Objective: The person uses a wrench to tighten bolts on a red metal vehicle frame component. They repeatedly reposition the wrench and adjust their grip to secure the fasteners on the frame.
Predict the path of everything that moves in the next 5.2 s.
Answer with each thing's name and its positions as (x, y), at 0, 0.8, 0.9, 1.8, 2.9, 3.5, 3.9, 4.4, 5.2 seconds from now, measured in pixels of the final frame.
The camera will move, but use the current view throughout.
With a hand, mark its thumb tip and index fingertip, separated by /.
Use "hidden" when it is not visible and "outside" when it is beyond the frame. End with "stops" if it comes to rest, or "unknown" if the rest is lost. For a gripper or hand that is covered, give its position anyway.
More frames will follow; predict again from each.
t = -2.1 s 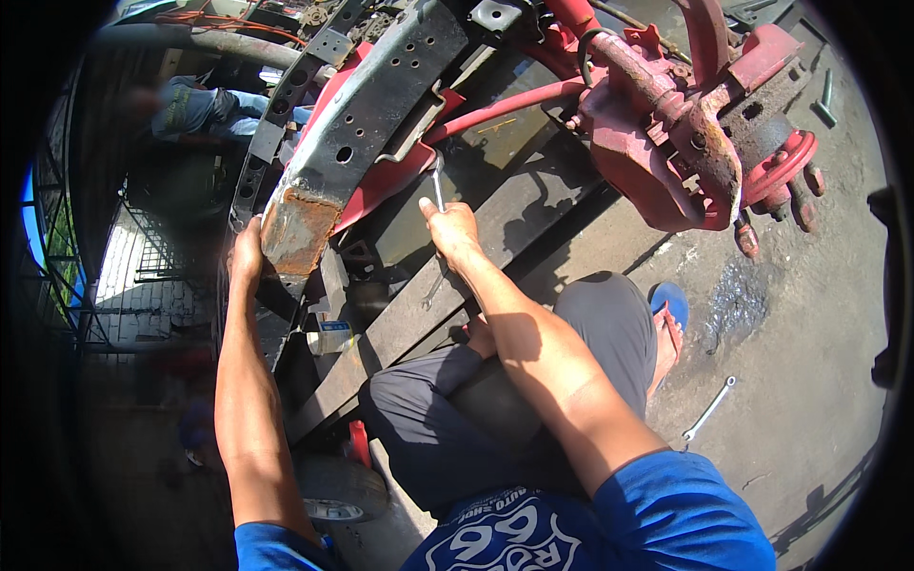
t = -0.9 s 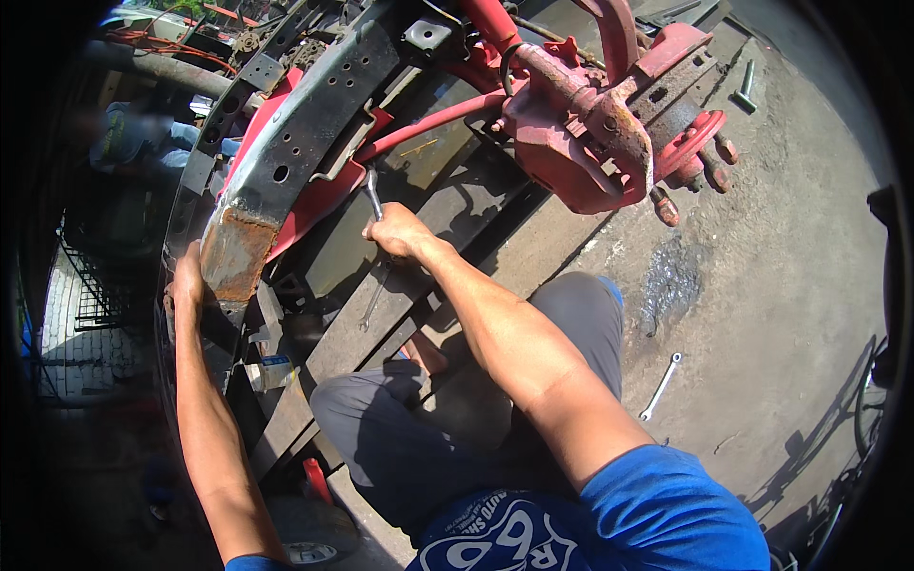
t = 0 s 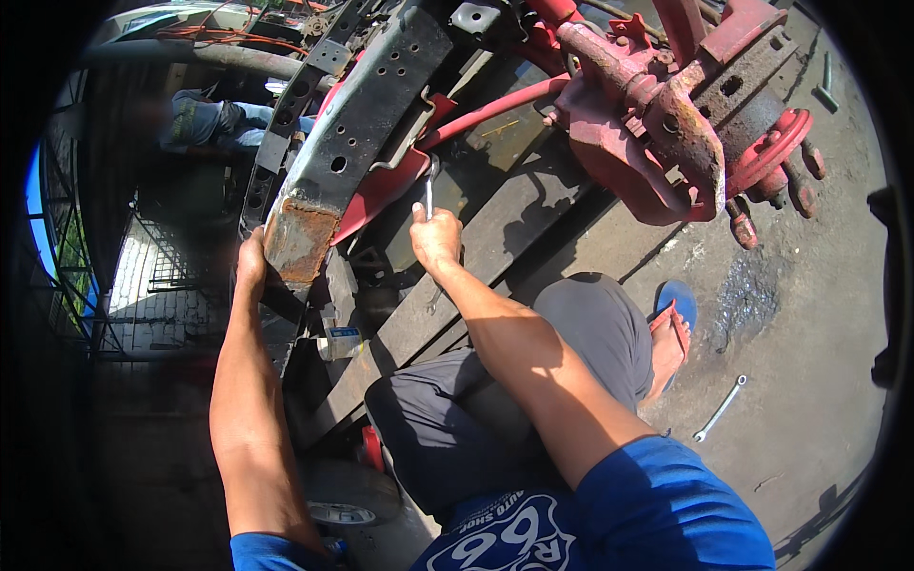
left hand: (259, 226)/(270, 235) (264, 224)/(280, 239) (268, 222)/(281, 237) (263, 226)/(268, 236) (267, 220)/(278, 234) (269, 218)/(281, 238) (273, 217)/(290, 241) (272, 216)/(281, 228) (266, 217)/(272, 233)
right hand: (416, 206)/(421, 225) (404, 207)/(419, 198) (414, 217)/(426, 207) (409, 203)/(414, 226) (422, 214)/(435, 203) (428, 219)/(432, 215) (419, 212)/(419, 230) (427, 214)/(434, 215) (406, 194)/(426, 207)

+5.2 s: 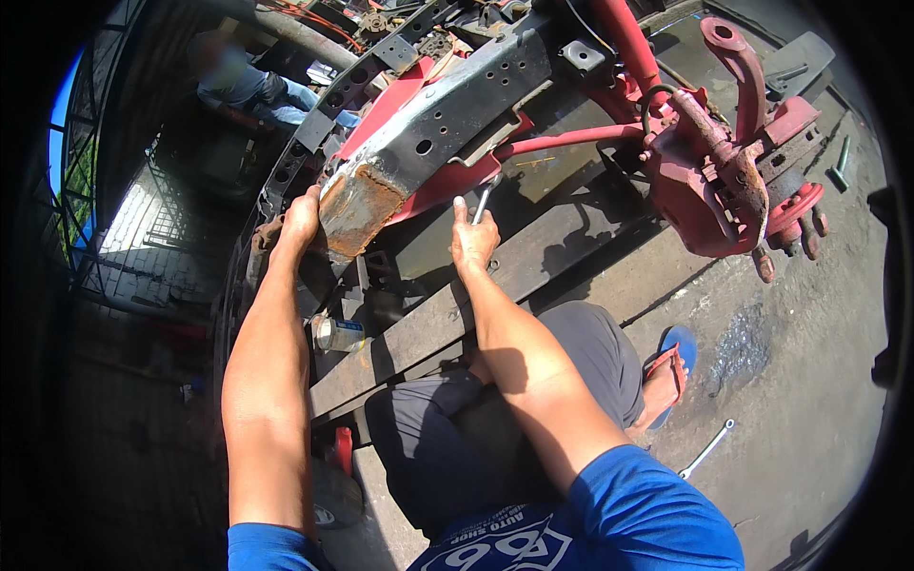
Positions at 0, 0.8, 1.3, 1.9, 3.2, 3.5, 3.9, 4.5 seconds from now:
chrome ratchet wrench with socket: (478, 213) (509, 209) (496, 213) (488, 213) (516, 201) (495, 209) (493, 216) (488, 209)
right hand: (458, 198)/(471, 216) (492, 226)/(495, 223) (476, 217)/(476, 217) (466, 215)/(464, 226) (502, 214)/(513, 221) (479, 214)/(485, 215) (470, 221)/(469, 234) (466, 198)/(476, 221)

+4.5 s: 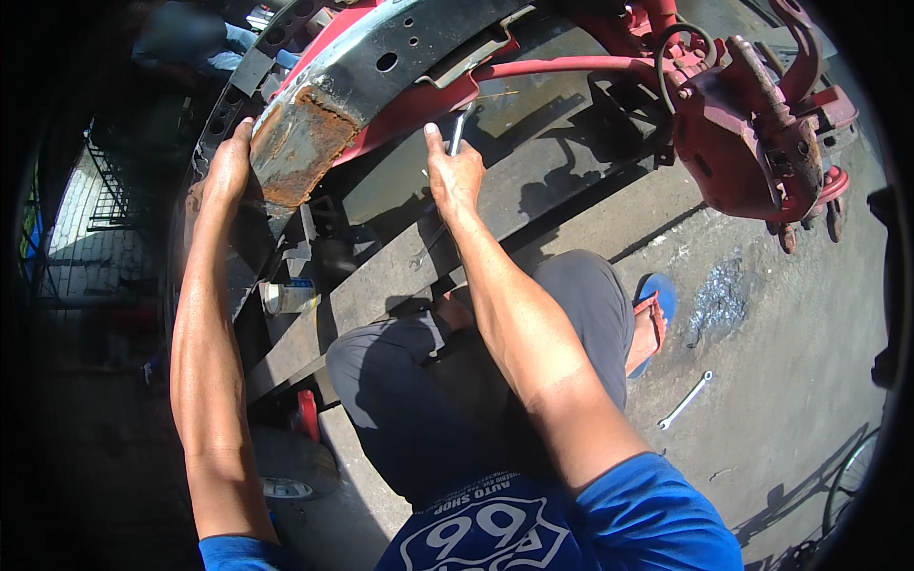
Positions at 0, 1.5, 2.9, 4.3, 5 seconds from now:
chrome ratchet wrench with socket: (456, 141) (516, 114) (650, 229) (642, 234) (636, 238)
left hand: (250, 117)/(257, 139) (266, 105)/(271, 121) (273, 88)/(275, 104) (276, 91)/(285, 107) (276, 92)/(279, 110)
right hand: (430, 129)/(441, 156) (521, 119)/(530, 123) (671, 257)/(672, 247) (664, 245)/(665, 234) (656, 246)/(661, 240)

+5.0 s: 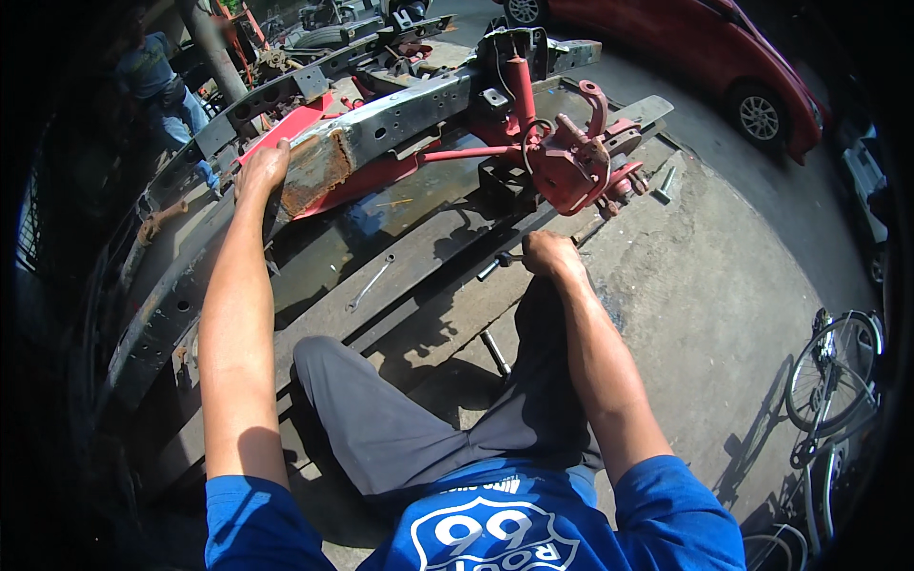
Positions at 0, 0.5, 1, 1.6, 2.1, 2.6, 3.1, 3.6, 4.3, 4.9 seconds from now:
chrome ratchet wrench with socket: (520, 258) (520, 260) (525, 259) (525, 256) (507, 255) (507, 261) (515, 262) (527, 251) (483, 256) (461, 215)
left hand: (285, 138)/(269, 159) (285, 137)/(272, 161) (292, 138)/(286, 159) (319, 127)/(315, 141) (312, 131)/(311, 147) (294, 139)/(286, 159) (280, 138)/(267, 160) (283, 136)/(271, 156) (277, 134)/(266, 138) (421, 214)/(417, 210)
right hand: (534, 258)/(537, 257) (536, 260)/(534, 256) (536, 259)/(539, 255) (534, 256)/(536, 247) (519, 256)/(516, 248) (515, 261)/(517, 258) (530, 267)/(529, 261) (546, 261)/(544, 256) (499, 253)/(498, 252) (472, 219)/(469, 215)

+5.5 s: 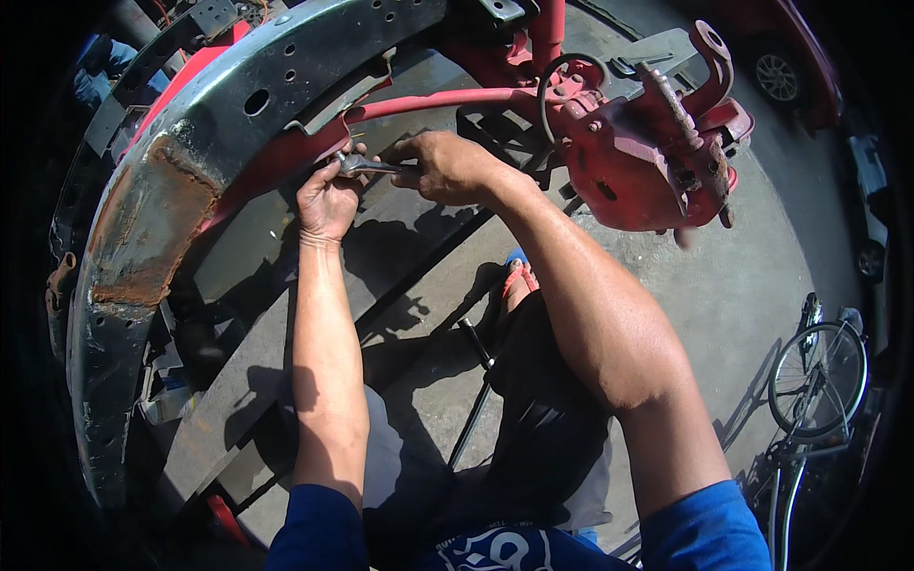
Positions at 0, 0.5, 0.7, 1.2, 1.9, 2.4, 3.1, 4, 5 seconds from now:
chrome ratchet wrench with socket: (391, 168) (395, 162) (389, 161) (392, 153) (409, 115) (412, 131) (399, 137) (398, 136) (436, 106)
left hand: (326, 160)/(344, 140) (325, 162)/(342, 134) (317, 160)/(340, 135) (336, 149)/(338, 129) (329, 157)/(348, 136) (328, 153)/(348, 129) (326, 159)/(345, 134) (333, 156)/(361, 129) (247, 389)/(240, 381)
right hand: (394, 183)/(388, 162) (409, 177)/(398, 163) (400, 174)/(393, 157) (402, 165)/(397, 152) (434, 118)/(449, 118) (442, 139)/(446, 126) (416, 146)/(431, 131) (398, 146)/(430, 132) (439, 118)/(461, 106)

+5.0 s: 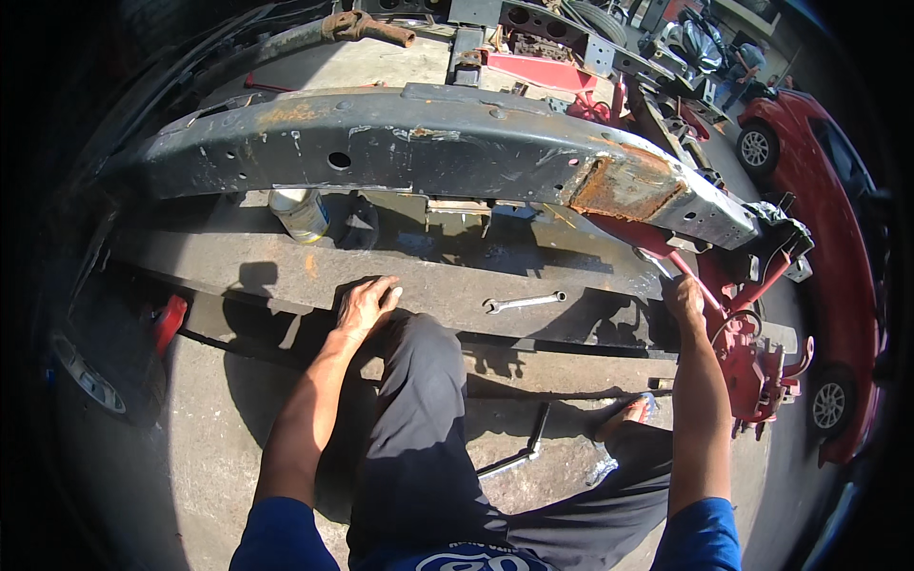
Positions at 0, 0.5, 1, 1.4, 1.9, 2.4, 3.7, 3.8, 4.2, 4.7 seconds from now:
chrome ratchet wrench with socket: (663, 271) (662, 277) (664, 286) (650, 285) (655, 280) (668, 250) (656, 267) stops
left hand: (394, 291)/(390, 279) (385, 285)/(382, 275) (396, 285)/(392, 280) (427, 240)/(429, 246) (628, 247)/(630, 251) (636, 255)/(642, 252) (660, 276)/(664, 275) (671, 274)/(675, 276) (673, 270)/(676, 264) (683, 256)/(675, 266)
right hand: (660, 279)/(672, 284) (661, 286)/(676, 287) (656, 305)/(673, 311) (649, 306)/(653, 312) (648, 290)/(655, 298) (666, 261)/(680, 242) (661, 286)/(671, 275) (662, 286)/(666, 278) (675, 352)/(677, 328) (758, 331)/(767, 328)

